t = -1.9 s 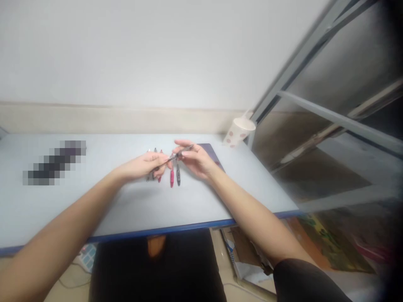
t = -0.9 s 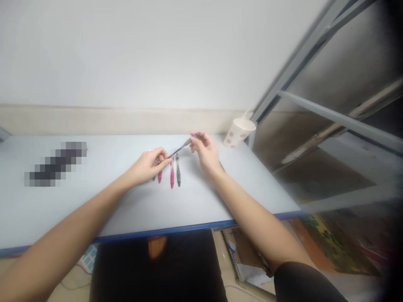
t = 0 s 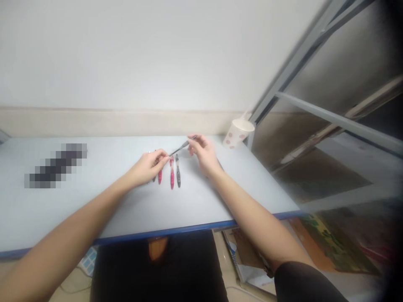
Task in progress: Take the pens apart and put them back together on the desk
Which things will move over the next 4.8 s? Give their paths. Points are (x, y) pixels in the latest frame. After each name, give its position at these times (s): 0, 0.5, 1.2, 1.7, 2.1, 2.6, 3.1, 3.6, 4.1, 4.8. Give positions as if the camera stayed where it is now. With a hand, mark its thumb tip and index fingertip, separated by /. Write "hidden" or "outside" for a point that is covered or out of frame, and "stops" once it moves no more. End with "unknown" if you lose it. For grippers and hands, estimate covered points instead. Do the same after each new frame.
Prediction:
black and clear pen: (177, 150) (170, 158) (169, 158) (168, 159) (166, 153) (177, 170) (178, 168) (178, 168) (177, 168) (168, 168)
red and clear pen: (160, 173) (160, 173) (160, 173) (160, 173) (160, 173) (160, 173) (160, 173) (160, 173) (159, 168) (148, 166)
left hand: (169, 158)/(168, 163) (168, 161)/(166, 163) (167, 160)/(167, 161) (167, 161)/(167, 164) (163, 156)/(165, 152) (166, 160)/(172, 160) (164, 155)/(164, 151) (166, 167)/(155, 169) (159, 165)/(154, 171) (157, 167)/(153, 171)
right hand: (188, 141)/(187, 139) (176, 149)/(190, 162) (178, 152)/(183, 164) (176, 157)/(180, 165) (177, 151)/(181, 160) (173, 160)/(170, 151) (176, 151)/(178, 147) (175, 149)/(178, 145) (175, 150)/(178, 147) (165, 150)/(168, 147)

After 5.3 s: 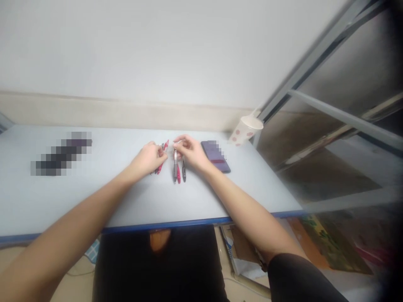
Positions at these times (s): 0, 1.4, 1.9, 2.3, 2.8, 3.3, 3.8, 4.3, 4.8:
red and clear pen: (162, 157) (164, 154) (165, 154) (165, 153) (169, 145) (174, 140) (177, 149) stops
left hand: (164, 155)/(160, 161) (167, 151)/(163, 157) (166, 149)/(163, 157) (166, 150)/(162, 156) (170, 145)/(165, 149) (168, 138)/(162, 130) (168, 145)/(164, 154) stops
right hand: (171, 144)/(174, 144) (169, 148)/(169, 151) (167, 150)/(168, 152) (169, 151)/(169, 154) (176, 150)/(175, 150) (173, 145)/(183, 159) (180, 152)/(186, 157) (179, 150)/(181, 150) (180, 148)/(182, 146)

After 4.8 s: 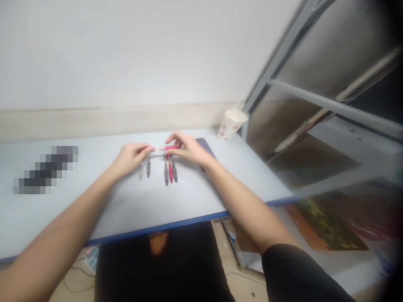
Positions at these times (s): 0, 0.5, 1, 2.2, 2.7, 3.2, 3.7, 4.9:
red and clear pen: (160, 148) (162, 144) (170, 140) (156, 142) (154, 144) (154, 145) (153, 146) (153, 142)
left hand: (153, 148)/(153, 154) (157, 147)/(157, 158) (160, 150)/(159, 156) (152, 141)/(150, 150) (148, 139)/(145, 143) (150, 140)/(147, 144) (150, 140)/(147, 144) (150, 139)/(141, 133)
right hand: (165, 150)/(168, 147) (171, 138)/(173, 136) (184, 124)/(184, 118) (166, 138)/(170, 143) (167, 139)/(170, 155) (164, 146)/(166, 153) (164, 146)/(167, 150) (159, 149)/(155, 149)

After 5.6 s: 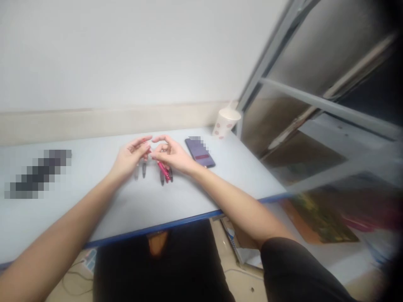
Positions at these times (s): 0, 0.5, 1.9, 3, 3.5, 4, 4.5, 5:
red and clear pen: (160, 165) (162, 163) (157, 166) (156, 161) (163, 158) (156, 162) (163, 164) (164, 164)
black and clear pen: (144, 168) (144, 168) (144, 168) (144, 168) (154, 154) (147, 163) stops
left hand: (152, 143)/(153, 138) (151, 145)/(149, 139) (149, 152)/(144, 158) (161, 157)/(154, 168) (151, 149)/(149, 161) (150, 155)/(142, 156) (149, 157)/(144, 163) (147, 154)/(144, 160)
right hand: (150, 155)/(155, 143) (153, 150)/(155, 143) (150, 152)/(154, 146) (153, 146)/(157, 138) (159, 141)/(161, 139) (149, 145)/(151, 142) (160, 144)/(160, 142) (158, 145)/(161, 145)

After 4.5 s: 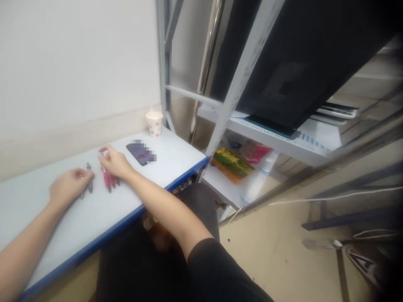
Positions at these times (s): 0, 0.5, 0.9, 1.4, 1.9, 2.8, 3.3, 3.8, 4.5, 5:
red and clear pen: (106, 174) (107, 175) (101, 177) (89, 172) (86, 179) (88, 177) (93, 180) (99, 182) stops
black and clear pen: (89, 178) (87, 177) (90, 179) (79, 183) (81, 188) (72, 187) (72, 185) (74, 184) (56, 179) (68, 169)
left hand: (90, 175)/(87, 183) (87, 172)/(86, 179) (93, 171)/(89, 179) (80, 177)/(75, 185) (78, 183)/(78, 191) (71, 182)/(73, 189) (68, 180)/(70, 186) (70, 181)/(73, 186) (57, 177)/(35, 173) (67, 172)/(63, 171)
right hand: (96, 158)/(96, 156) (94, 159)/(97, 159) (89, 162)/(91, 162) (74, 156)/(73, 151) (70, 166)/(71, 164) (74, 164)/(75, 164) (75, 169)/(75, 168) (82, 176)/(85, 175) (63, 169)/(85, 172) (68, 161)/(94, 171)

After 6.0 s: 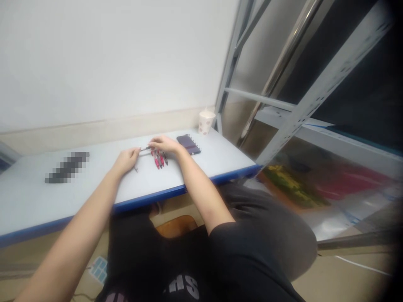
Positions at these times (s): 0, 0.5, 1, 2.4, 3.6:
black and clear pen: (143, 149) (145, 149) (142, 145) (145, 142) (151, 141)
left hand: (141, 149)/(138, 159) (141, 149)/(137, 159) (141, 143)/(137, 156) (145, 147)/(145, 152) (148, 150)/(146, 154)
right hand: (149, 148)/(151, 149) (149, 149)/(151, 147) (147, 141)/(147, 140) (148, 131)/(149, 126) (158, 128)/(161, 126)

